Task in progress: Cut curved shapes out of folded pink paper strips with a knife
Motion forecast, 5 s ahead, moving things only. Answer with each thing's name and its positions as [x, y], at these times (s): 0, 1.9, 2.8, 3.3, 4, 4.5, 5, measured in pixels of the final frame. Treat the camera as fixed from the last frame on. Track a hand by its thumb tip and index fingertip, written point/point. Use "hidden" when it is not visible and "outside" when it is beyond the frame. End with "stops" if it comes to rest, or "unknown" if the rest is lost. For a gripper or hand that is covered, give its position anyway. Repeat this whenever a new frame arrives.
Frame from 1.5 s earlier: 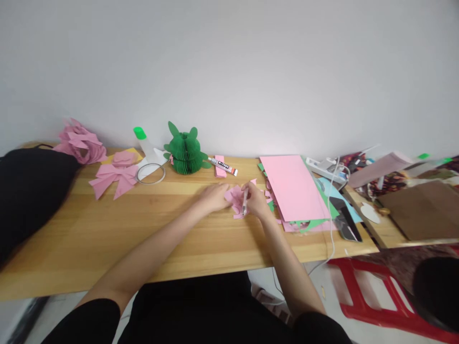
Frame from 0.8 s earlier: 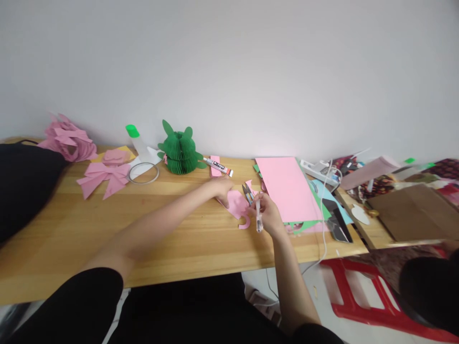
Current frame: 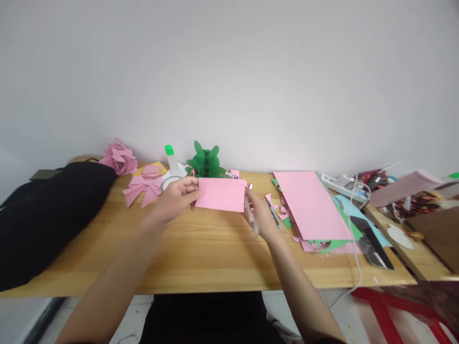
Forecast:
pink paper rectangle: [220, 194] [229, 170] [218, 173] [208, 177] [211, 195] [211, 197] [207, 193]
white pen: [251, 217] [237, 217] stops
left hand: [211, 194]/[204, 189] [217, 173]/[213, 165] [220, 183]/[207, 166] [217, 174]/[211, 174] [215, 171]/[218, 174] [215, 171]/[216, 183] [214, 164]/[213, 178]
right hand: [239, 204]/[237, 202] [233, 186]/[228, 172] [218, 173]/[221, 166] [214, 171]/[210, 168] [221, 173]/[219, 169] stops

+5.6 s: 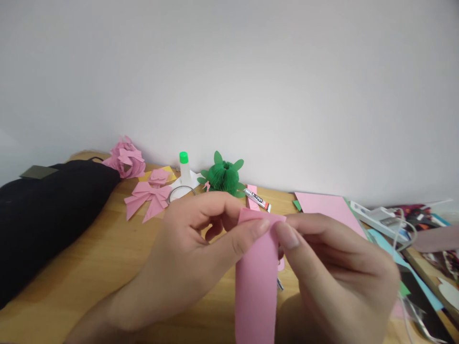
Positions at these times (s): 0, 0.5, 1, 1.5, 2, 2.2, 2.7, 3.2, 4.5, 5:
pink paper rectangle: [257, 277] [257, 282] [257, 282] [270, 283] [267, 286] [273, 288] [258, 259] [232, 260] [259, 258] [263, 245]
left hand: [272, 217]/[262, 240] [273, 221]/[261, 248] [269, 223]/[254, 250] [259, 212]/[268, 237] [249, 209]/[256, 231] [261, 213]/[274, 224] [268, 214]/[278, 230] [254, 220]/[257, 232] [258, 225]/[257, 235] [266, 228]/[267, 239]
right hand: [270, 228]/[272, 232] [270, 226]/[270, 232] [270, 225]/[268, 233] [276, 223]/[273, 233] [274, 221]/[273, 234] [276, 218]/[274, 231] [284, 218]/[280, 234] [266, 225]/[268, 245] [303, 234]/[303, 256] [300, 230]/[301, 249]

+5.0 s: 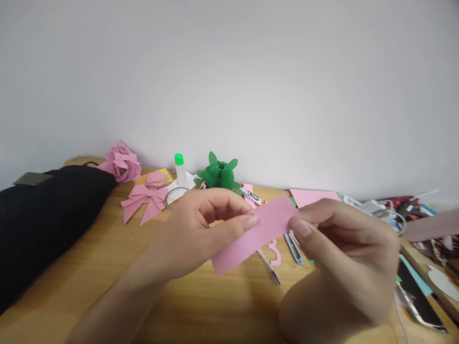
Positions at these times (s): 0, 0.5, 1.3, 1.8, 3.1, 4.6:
pink paper rectangle: [255, 234] [253, 231] [254, 245] [253, 234] hidden [268, 314]
left hand: [258, 218]/[258, 228] [252, 216]/[256, 230] [244, 232]/[240, 252] [248, 218]/[252, 236] outside [239, 270]/[253, 282]
right hand: [288, 218]/[289, 235] [282, 219]/[284, 232] [280, 231]/[280, 249] [262, 233]/[265, 232] unknown

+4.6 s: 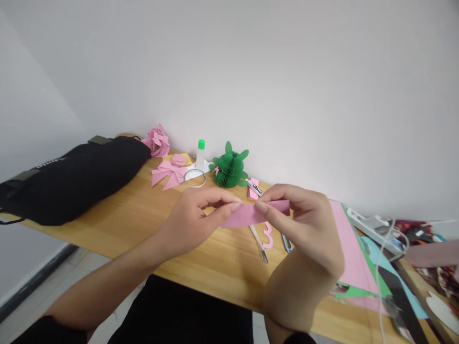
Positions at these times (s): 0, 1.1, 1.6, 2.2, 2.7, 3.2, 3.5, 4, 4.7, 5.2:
pink paper rectangle: [249, 214] [223, 242] [235, 232] [231, 232] stops
pink 3-shaped paper template: [268, 236] [268, 236] [268, 236] [268, 233] [267, 233] [239, 218] [229, 221] [228, 227] stops
left hand: [236, 204]/[244, 211] [220, 242]/[216, 245] [231, 253]/[227, 247] [225, 252]/[225, 244] [227, 237]/[228, 218] [225, 244]/[230, 218] [220, 227]/[226, 212] [218, 227]/[224, 221] stops
right hand: [256, 204]/[258, 211] [227, 224]/[233, 227] [255, 222]/[253, 217] [266, 231]/[268, 223] [264, 227]/[267, 229] [241, 214]/[246, 217] [229, 219]/[232, 221] [231, 224]/[229, 223] stops

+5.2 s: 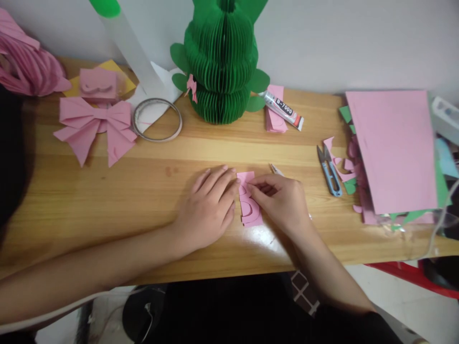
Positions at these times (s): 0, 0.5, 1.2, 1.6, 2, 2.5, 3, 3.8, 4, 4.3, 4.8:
right hand: [248, 187]/[244, 187] [245, 186]/[245, 187] [246, 186]/[246, 186] [247, 187]/[247, 186] [249, 196]/[245, 192] [257, 199]/[250, 195] [258, 200]/[251, 197] [257, 200]/[251, 198] [258, 201]/[251, 200] [256, 210]/[248, 205] [252, 209]/[248, 205]

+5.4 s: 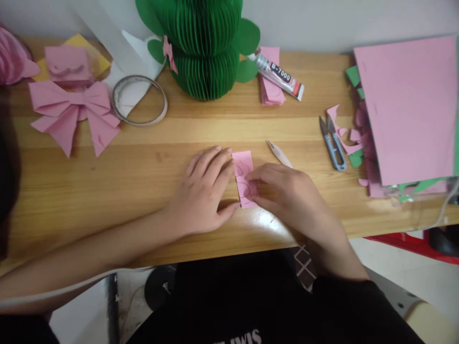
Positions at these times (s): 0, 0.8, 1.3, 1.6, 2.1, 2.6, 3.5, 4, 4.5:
white pen: [280, 155] [280, 155] [280, 155] [280, 155] [280, 155] [280, 155] [280, 155] [284, 155] [313, 164]
left hand: [234, 199]/[237, 164] [234, 199]/[235, 164] [230, 191]/[239, 181] [230, 191]/[237, 187] [230, 190]/[237, 188] [231, 189]/[237, 186] [229, 187]/[239, 180] stops
right hand: [255, 188]/[246, 186] [246, 190]/[240, 187] [246, 192]/[238, 187] [247, 191]/[238, 185] [247, 190]/[238, 185] [248, 182]/[243, 183] [250, 178]/[242, 180] [285, 158]/[272, 137] [266, 140]/[262, 140]

